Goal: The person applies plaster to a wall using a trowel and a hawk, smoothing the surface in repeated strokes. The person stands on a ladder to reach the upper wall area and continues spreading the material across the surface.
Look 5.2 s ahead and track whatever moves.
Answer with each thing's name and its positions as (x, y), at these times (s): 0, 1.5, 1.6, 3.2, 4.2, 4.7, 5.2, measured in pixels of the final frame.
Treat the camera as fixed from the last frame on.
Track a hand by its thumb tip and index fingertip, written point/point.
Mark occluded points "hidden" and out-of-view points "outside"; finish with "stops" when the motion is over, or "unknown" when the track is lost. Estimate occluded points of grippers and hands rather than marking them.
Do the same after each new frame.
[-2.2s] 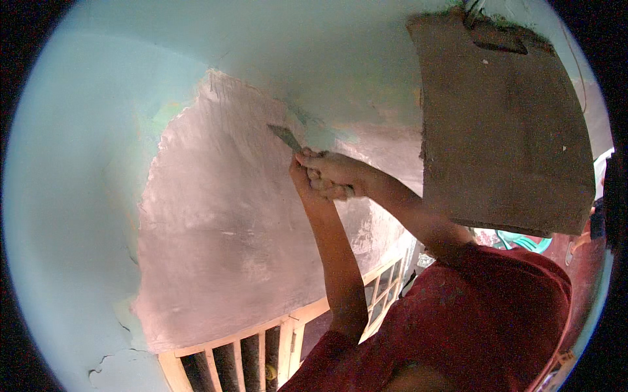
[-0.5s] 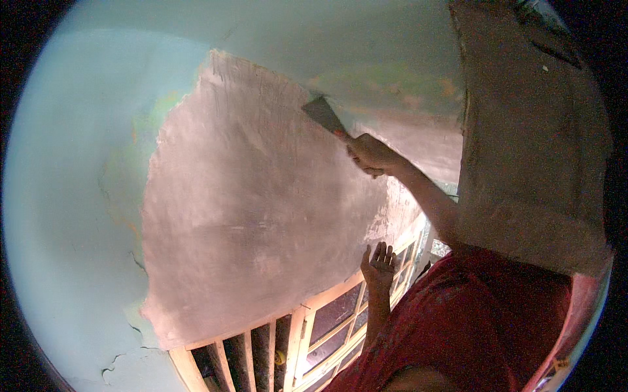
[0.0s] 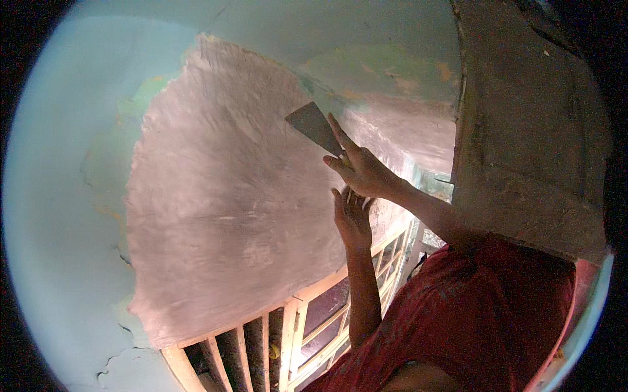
metal putty knife: (324, 137) (299, 96) (306, 92) (328, 111) (319, 98) (289, 84) (322, 120)
left hand: (349, 190)/(357, 177) (329, 115)/(337, 114) (329, 122)/(335, 120) (369, 247)/(372, 240) (352, 261)/(359, 257) (350, 264)/(356, 259) (353, 254)/(363, 246)
right hand: (330, 156)/(335, 121) (316, 108)/(313, 118) (314, 110)/(311, 120) (335, 126)/(328, 107) (325, 114)/(321, 93) (311, 107)/(304, 87) (330, 137)/(325, 115)

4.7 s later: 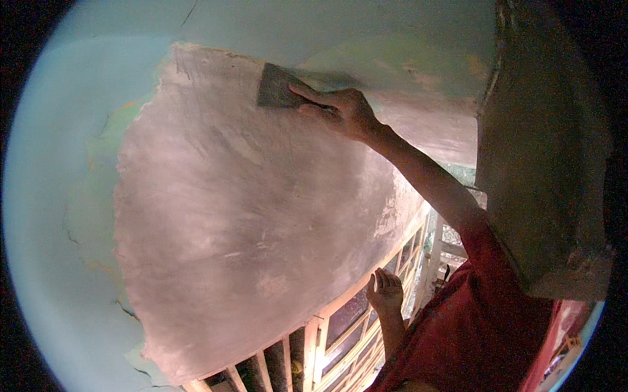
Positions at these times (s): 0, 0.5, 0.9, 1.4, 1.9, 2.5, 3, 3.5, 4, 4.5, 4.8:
metal putty knife: (289, 93) (329, 129) (345, 174) (336, 162) (338, 127) (337, 130) (324, 117) (317, 105) (317, 119) (317, 111) (321, 116)
left hand: (369, 275)/(375, 270) (373, 266)/(382, 257) (350, 189)/(367, 169) (343, 169)/(351, 159) (344, 143)/(355, 138) (343, 135)/(356, 131) (329, 122)/(344, 121) (319, 113)/(336, 114) (326, 121)/(339, 121) (327, 121)/(339, 123) (331, 123)/(342, 125)
right hand: (316, 116)/(306, 94) (340, 147)/(332, 123) (363, 203)/(355, 175) (355, 187)/(347, 164) (358, 162)/(353, 156) (358, 156)/(352, 142) (344, 144)/(338, 130) (334, 140)/(328, 119) (335, 134)/(328, 116) (335, 138)/(326, 121) (340, 135)/(328, 122)

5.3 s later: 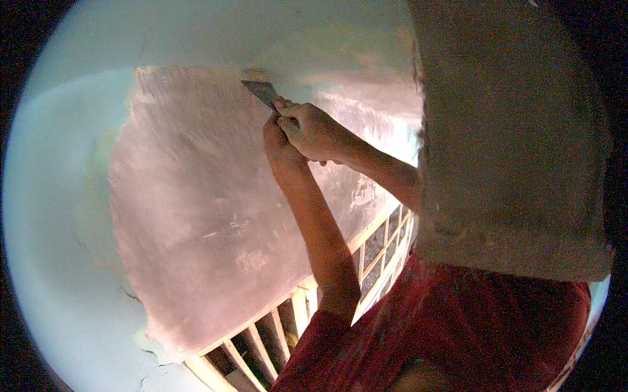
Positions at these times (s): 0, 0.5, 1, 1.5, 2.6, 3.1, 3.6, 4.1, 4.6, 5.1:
metal putty knife: (270, 100) (265, 95) (284, 119) (273, 108) (290, 102) (298, 125) (299, 102) (308, 128) (306, 116) (314, 128)
left hand: (280, 113)/(290, 113) (281, 112)/(291, 112) (299, 129)/(307, 129) (295, 112)/(299, 108) (298, 114)/(311, 116) (305, 124)/(315, 125) (306, 110)/(320, 112) (315, 131)/(323, 130) (314, 120)/(324, 122) (319, 131)/(329, 132)
right hand: (282, 125)/(275, 109) (281, 119)/(273, 106) (299, 134)/(292, 123) (290, 126)/(284, 115) (306, 127)/(300, 117) (315, 139)/(311, 129) (310, 124)/(305, 116) (322, 141)/(313, 130) (321, 136)/(320, 140) (328, 146)/(324, 139)

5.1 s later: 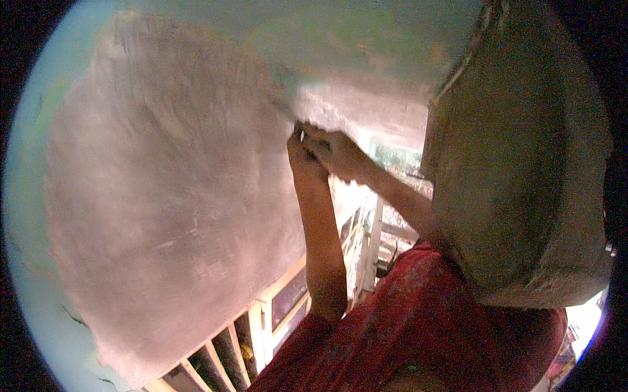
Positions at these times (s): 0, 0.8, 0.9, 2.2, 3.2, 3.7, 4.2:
metal putty knife: (291, 117) (292, 102) (299, 113) (370, 177) (391, 177) (394, 167) (390, 179)
left hand: (295, 122)/(306, 125) (301, 114)/(308, 114) (301, 118)/(310, 121) (376, 246)/(378, 256) (359, 272)/(361, 279) (360, 269)/(361, 275) (368, 270)/(367, 276)
right hand: (308, 139)/(302, 131) (308, 126)/(304, 119) (311, 135)/(309, 127) (377, 182)/(380, 181) (397, 184)/(399, 179) (395, 173)/(398, 181) (394, 194)/(394, 192)

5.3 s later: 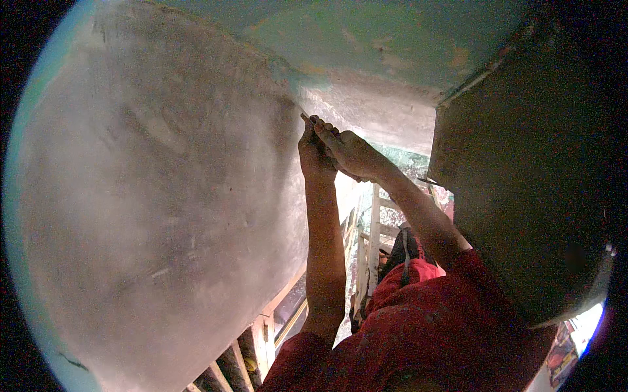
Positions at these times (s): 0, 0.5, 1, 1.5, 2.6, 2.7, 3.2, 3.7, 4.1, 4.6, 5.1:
metal putty knife: (304, 116) (296, 98) (307, 101) (291, 114) (287, 107) (289, 124) (290, 104) (265, 110) (268, 107) (269, 108) (270, 136)
left hand: (303, 120)/(315, 121) (301, 102)/(310, 111) (310, 106)/(317, 114) (296, 117)/(305, 126) (289, 108)/(297, 115) (286, 125)/(293, 131) (289, 108)/(298, 114) (276, 116)/(281, 116) (283, 124)/(287, 122) (280, 117)/(287, 125) (268, 134)/(284, 138)
right hand: (319, 122)/(346, 167) (310, 108)/(332, 151) (323, 110)/(342, 155) (307, 123)/(332, 161) (297, 124)/(325, 159) (298, 133)/(325, 169) (303, 121)/(319, 155) (280, 128)/(292, 160) (276, 135)/(292, 149) (281, 123)/(308, 173) (279, 151)/(315, 195)

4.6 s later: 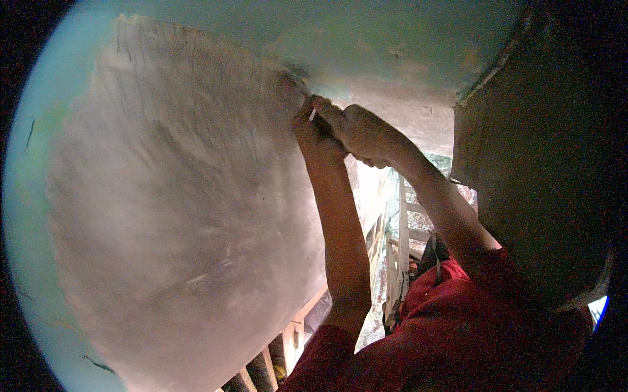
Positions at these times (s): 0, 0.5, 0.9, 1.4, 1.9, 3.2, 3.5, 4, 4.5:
metal putty knife: (304, 91) (306, 118) (319, 99) (321, 91) (309, 39) (305, 53) (300, 48) (296, 54) (355, 157)
left hand: (313, 102)/(321, 108) (302, 119)/(318, 122) (318, 101)/(332, 105) (325, 97)/(339, 104) (308, 52)/(332, 57) (309, 68)/(321, 72) (300, 68)/(319, 66) (293, 68)/(312, 69) (341, 175)/(371, 164)
right hand: (318, 100)/(345, 151) (317, 126)/(353, 172) (335, 111)/(365, 153) (334, 105)/(366, 149) (329, 35)/(369, 77) (321, 58)/(336, 106) (321, 48)/(348, 103) (313, 58)/(330, 98) (384, 178)/(388, 178)

